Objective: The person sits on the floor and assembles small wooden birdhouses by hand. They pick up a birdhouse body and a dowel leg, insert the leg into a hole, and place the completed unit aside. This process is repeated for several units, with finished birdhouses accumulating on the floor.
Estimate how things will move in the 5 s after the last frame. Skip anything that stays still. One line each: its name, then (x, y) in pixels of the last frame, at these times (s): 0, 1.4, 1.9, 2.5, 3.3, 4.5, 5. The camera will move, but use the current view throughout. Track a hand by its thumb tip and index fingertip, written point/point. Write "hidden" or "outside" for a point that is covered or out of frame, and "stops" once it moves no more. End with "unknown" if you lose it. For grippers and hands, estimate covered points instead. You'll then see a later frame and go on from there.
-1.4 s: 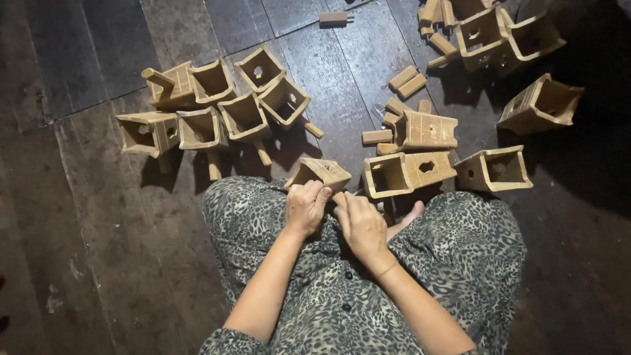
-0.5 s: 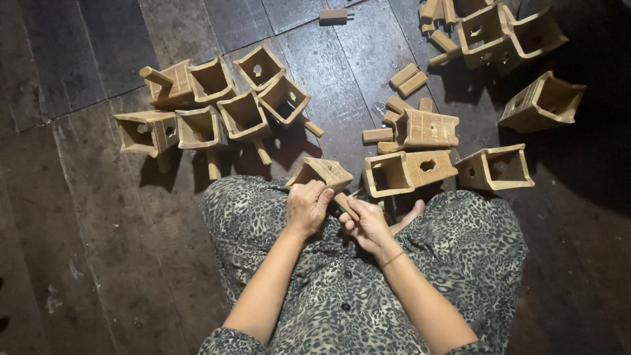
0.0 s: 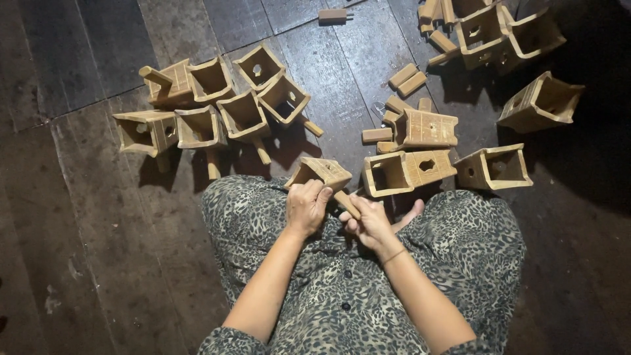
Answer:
right hand: (351, 195)/(346, 197) (341, 203)/(342, 195) (344, 201)/(345, 196) (349, 194)/(345, 198) (341, 215)/(349, 192) stops

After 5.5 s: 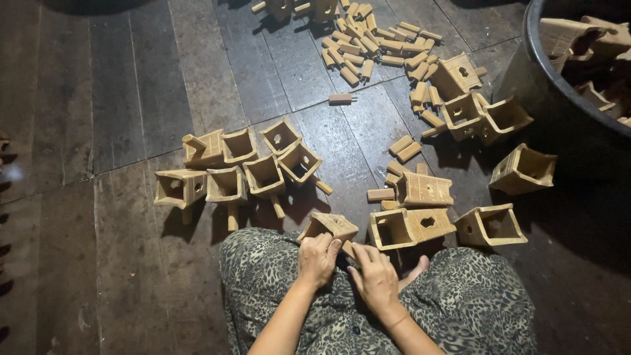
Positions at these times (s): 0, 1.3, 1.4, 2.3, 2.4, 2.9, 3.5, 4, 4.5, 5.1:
wooden birdhouse body: (328, 230) (330, 231) (334, 235) (366, 296) (366, 290) (359, 289) (334, 251) (333, 236) (325, 242) (328, 240)
wooden peg with screw: (349, 249) (352, 253) (352, 252) (365, 270) (367, 272) (378, 287) (358, 262) (353, 253) hidden hidden
left hand: (338, 241)/(332, 250) (348, 249)/(333, 253) (348, 265)/(341, 250) (362, 336)/(367, 306) (370, 331)/(379, 289) (366, 320)/(371, 284) (348, 277)/(340, 248) (336, 255)/(345, 241) (341, 256)/(327, 259) (348, 254)/(335, 259)
right hand: (351, 267)/(354, 243) (351, 257)/(355, 246) (352, 258)/(358, 250) (373, 312)/(377, 324) (379, 294)/(377, 310) (383, 284)/(369, 280) (365, 265)/(366, 254) (350, 263)/(360, 248) (339, 273)/(346, 266) (350, 272)/(350, 263)

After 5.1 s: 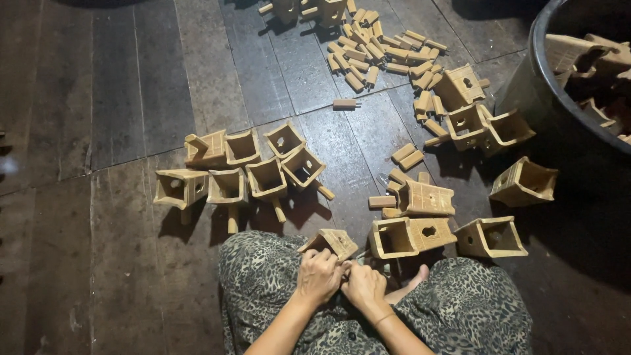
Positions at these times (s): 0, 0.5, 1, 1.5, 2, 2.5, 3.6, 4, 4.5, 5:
wooden birdhouse body: (329, 247) (334, 229) (335, 228) (335, 230) (338, 240) (338, 240) (332, 236) (303, 227) (154, 258) (189, 245)
wooden peg with screw: hidden (351, 254) (349, 254) (351, 253) hidden hidden (349, 256) (313, 248) (192, 273) (209, 266)
left hand: (349, 262)/(336, 266) (342, 246)/(331, 256) (344, 248)/(329, 258) (346, 249)/(332, 258) (360, 258)/(334, 264) (357, 255)/(335, 270) (324, 235)/(332, 249) (313, 232)/(313, 233) (175, 265)/(159, 280) (194, 241)/(182, 227)
right hand: (350, 279)/(350, 270) (343, 262)/(355, 249) (343, 258)/(356, 254) (349, 256)/(358, 257) (350, 263)/(350, 267) (341, 261)/(344, 268) (353, 285)/(355, 273) (356, 287)/(357, 274) (371, 267)/(368, 260) (424, 239)/(434, 229)

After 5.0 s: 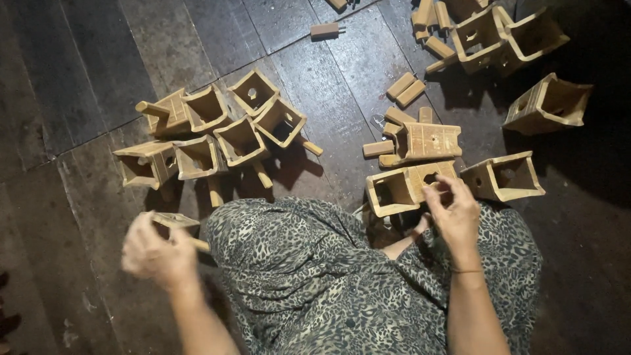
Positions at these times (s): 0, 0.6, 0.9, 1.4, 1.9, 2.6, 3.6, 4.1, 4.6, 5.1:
wooden birdhouse body: (392, 192) (347, 203) (346, 206) (339, 195) (330, 192) (334, 192) (297, 174) (296, 188) (300, 200) (304, 201)
wooden peg with screw: (379, 148) (379, 148) (376, 153) (372, 165) (361, 202) (354, 208) (373, 221) (401, 228) (391, 220) (380, 211)
left hand: (170, 225)/(151, 214) (334, 208)/(325, 196) (325, 201)/(309, 202) (328, 189)/(331, 187) (324, 193)/(325, 191) (333, 197)/(329, 200) (302, 186)/(296, 191) (285, 196)/(285, 199) (291, 208)/(291, 210) (293, 207)/(294, 206)
right hand: (425, 191)/(436, 178) (351, 214)/(349, 206) (367, 155)/(364, 141) (368, 168)/(380, 162) (357, 204)/(370, 200) (351, 217)/(353, 203) (370, 224)/(377, 222) (393, 236)/(399, 230) (354, 265)/(362, 256) (374, 217)/(378, 209)

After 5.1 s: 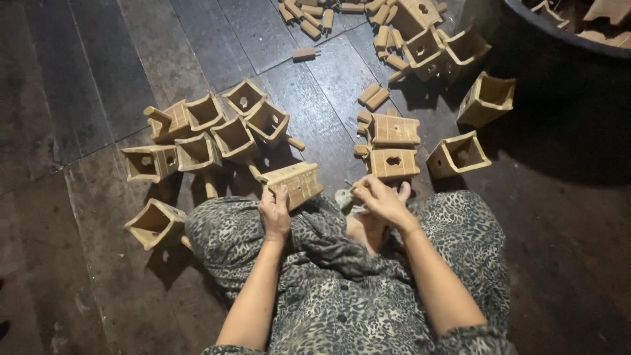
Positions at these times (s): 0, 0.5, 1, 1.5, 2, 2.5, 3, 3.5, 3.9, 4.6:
wooden birdhouse body: (291, 185) (304, 182) (313, 175) (316, 172) (318, 173) stops
wooden peg with screw: (357, 187) (347, 187) (337, 187) (332, 184) (337, 188) (337, 192) (341, 197) (344, 204) (338, 200) (343, 203)
left hand: (280, 183)/(281, 185) (297, 179)/(297, 180) (307, 173)/(306, 178) (312, 175)/(310, 183) (318, 179)/(313, 186) (320, 181)/(314, 185) (326, 186)/(318, 189) stops
right hand: (352, 191)/(356, 188) (343, 202)/(352, 190) (332, 193)/(335, 185) (331, 192)/(335, 185) (325, 197)/(336, 167) (334, 187)/(334, 199) (340, 182)/(335, 197) (342, 188)/(338, 201) (334, 206)/(338, 208) (339, 188)/(337, 204)

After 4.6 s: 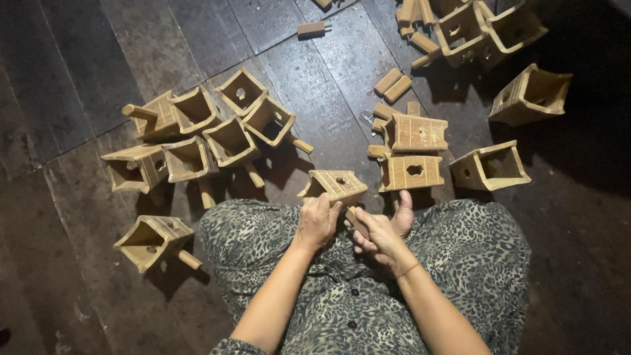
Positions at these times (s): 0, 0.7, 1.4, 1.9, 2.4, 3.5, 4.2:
right hand: (353, 205)/(350, 222) (347, 218)/(357, 206) (348, 220)/(360, 208) (350, 221)/(353, 212) (346, 228)/(365, 213) (348, 226)/(362, 217) (358, 211)/(355, 225)

